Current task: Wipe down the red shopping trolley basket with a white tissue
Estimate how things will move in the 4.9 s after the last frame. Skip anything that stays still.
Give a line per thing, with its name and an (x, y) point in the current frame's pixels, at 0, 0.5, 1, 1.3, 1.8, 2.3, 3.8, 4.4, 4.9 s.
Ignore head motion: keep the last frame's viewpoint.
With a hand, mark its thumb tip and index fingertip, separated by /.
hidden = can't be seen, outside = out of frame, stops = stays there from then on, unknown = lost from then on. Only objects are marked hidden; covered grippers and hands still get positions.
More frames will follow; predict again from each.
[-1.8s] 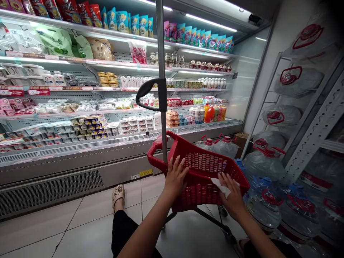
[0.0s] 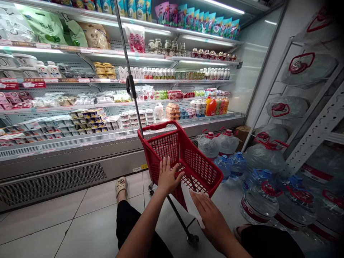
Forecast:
red shopping trolley: (180, 161) (174, 162) (176, 165) (176, 165) (176, 168) (181, 171) (206, 162) (202, 163) (201, 163)
white tissue: (192, 202) (206, 188) (203, 210) (199, 219) (199, 213) (198, 190) (206, 172) (235, 155) (208, 170)
left hand: (183, 173)/(178, 163) (188, 185)/(185, 170) (192, 185)/(187, 168) (184, 186)/(181, 168) (170, 179)/(167, 163) (188, 200)/(185, 180) (183, 168)/(176, 160) (178, 168)/(172, 160) (176, 168)/(169, 160)
right hand: (202, 216)/(190, 193) (210, 206)/(201, 186) (201, 218)/(188, 199) (202, 221)/(189, 204) (203, 221)/(190, 203) (203, 198)/(191, 188) (202, 181)/(198, 166) (230, 169)/(228, 155) (209, 177)/(202, 164)

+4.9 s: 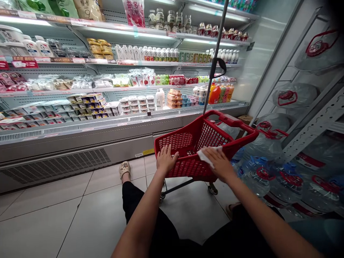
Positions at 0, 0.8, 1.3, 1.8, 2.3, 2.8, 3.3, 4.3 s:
red shopping trolley: (202, 148) (203, 148) (201, 148) (198, 145) (192, 145) (189, 149) (186, 146) (185, 147)
white tissue: (209, 155) (196, 157) (232, 135) (197, 154) (202, 150) (205, 155) (202, 155) (222, 165)
left hand: (178, 152)/(170, 145) (178, 153)/(171, 146) (180, 153)/(173, 146) (183, 156)/(176, 148) (205, 172)/(196, 151) (190, 187)/(193, 157) (191, 175)/(187, 149) (188, 169)/(187, 148)
right hand: (209, 161)/(203, 149) (194, 164)/(188, 154) (229, 146)/(229, 136) (195, 160)/(190, 148) (198, 154)/(194, 147) (205, 160)/(198, 152) (204, 164)/(198, 154) (221, 170)/(218, 158)

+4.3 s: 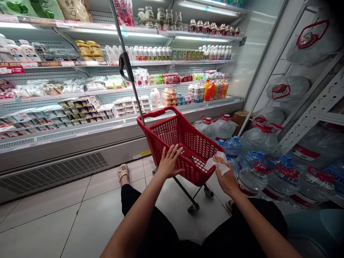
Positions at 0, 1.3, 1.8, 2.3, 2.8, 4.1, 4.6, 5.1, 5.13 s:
red shopping trolley: (180, 147) (192, 150) (192, 150) (193, 149) (193, 148) (185, 149) (175, 147) stops
white tissue: (218, 163) (195, 156) (209, 155) (212, 153) (216, 151) (192, 160) (201, 163) (210, 166) (208, 165)
left hand: (184, 169)/(182, 148) (188, 157)/(189, 146) (183, 151)/(182, 139) (190, 154)/(187, 137) (187, 154)/(182, 140) (180, 161)/(183, 145) (187, 160)/(180, 150) (178, 160)/(179, 151) (177, 159)/(179, 150)
right hand: (217, 168)/(213, 156) (191, 160)/(189, 147) (203, 160)/(202, 146) (172, 157)/(168, 143) (208, 156)/(208, 145) (192, 161)/(190, 154) (195, 182)/(190, 168) (211, 168)/(205, 160) (210, 168)/(204, 160)

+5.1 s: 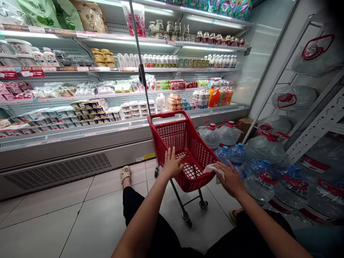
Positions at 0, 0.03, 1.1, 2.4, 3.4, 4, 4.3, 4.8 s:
red shopping trolley: (183, 150) (183, 151) (184, 154) (192, 152) (203, 162) (206, 158) (202, 153) (199, 151)
white tissue: (215, 171) (213, 171) (194, 189) (204, 158) (218, 166) (237, 158) (214, 162) (216, 158)
left hand: (183, 164)/(184, 155) (182, 163)/(184, 154) (191, 173)/(187, 160) (174, 160)/(171, 152) (174, 162)/(169, 153) (181, 161)/(177, 154) (192, 166)/(189, 156) (189, 167)/(186, 154)
right hand: (216, 173)/(210, 165) (215, 173)/(209, 165) (196, 193)/(186, 181) (207, 163)/(202, 152) (221, 171)/(214, 156) (237, 163)/(233, 150) (218, 172)/(209, 157) (214, 167)/(207, 153)

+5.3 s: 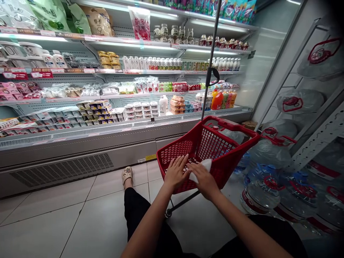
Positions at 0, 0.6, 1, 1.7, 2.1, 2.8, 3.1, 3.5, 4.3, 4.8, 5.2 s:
red shopping trolley: (203, 154) (202, 155) (206, 155) (205, 156) (208, 158) (206, 158) (203, 153) (198, 151) (192, 153) (190, 155) (190, 152)
white tissue: (201, 169) (230, 156) (205, 170) (218, 165) (209, 168) (219, 163) (218, 158) (214, 156) (207, 153) (210, 175) (214, 163)
left hand: (192, 170)/(189, 155) (186, 167)/(183, 155) (191, 170)/(188, 158) (187, 163)/(184, 154) (195, 169)/(193, 157) (189, 165)/(187, 154) (197, 170)/(192, 156) (204, 184)/(200, 160) (191, 172)/(187, 157) (205, 186)/(205, 167) (196, 172)/(195, 158)
right hand: (195, 177)/(188, 164) (228, 161)/(225, 148) (202, 177)/(193, 163) (217, 167)/(213, 158) (218, 173)/(204, 161) (220, 173)/(213, 157) (215, 166)/(209, 151) (189, 182)/(184, 169) (204, 160)/(200, 150) (207, 192)/(200, 178) (215, 175)/(211, 163)

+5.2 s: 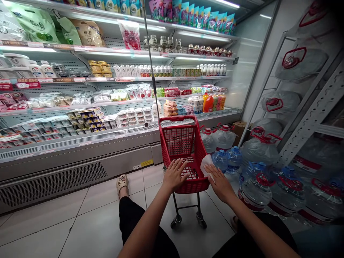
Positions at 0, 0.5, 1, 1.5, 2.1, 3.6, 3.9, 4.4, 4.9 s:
red shopping trolley: (183, 156) (184, 156) (190, 160) (194, 163) (193, 165) (192, 163) (192, 163) (192, 161) (192, 160)
white tissue: (207, 165) (198, 179) (222, 181) (229, 187) (208, 172) (207, 164) (223, 163) (188, 165) (219, 166)
left hand: (190, 175)/(188, 162) (198, 182)/(195, 164) (195, 175)/(192, 159) (204, 183)/(205, 168) (192, 171)/(189, 161) (186, 167)/(184, 155) (187, 168)/(185, 157) (185, 168)/(186, 155) (181, 163)/(178, 153)
right hand: (208, 177)/(204, 165) (192, 196)/(189, 180) (215, 188)/(214, 173) (219, 186)/(220, 170) (197, 178)/(200, 164) (202, 165)/(199, 155) (218, 166)/(221, 156) (186, 167)/(184, 155) (219, 168)/(218, 159)

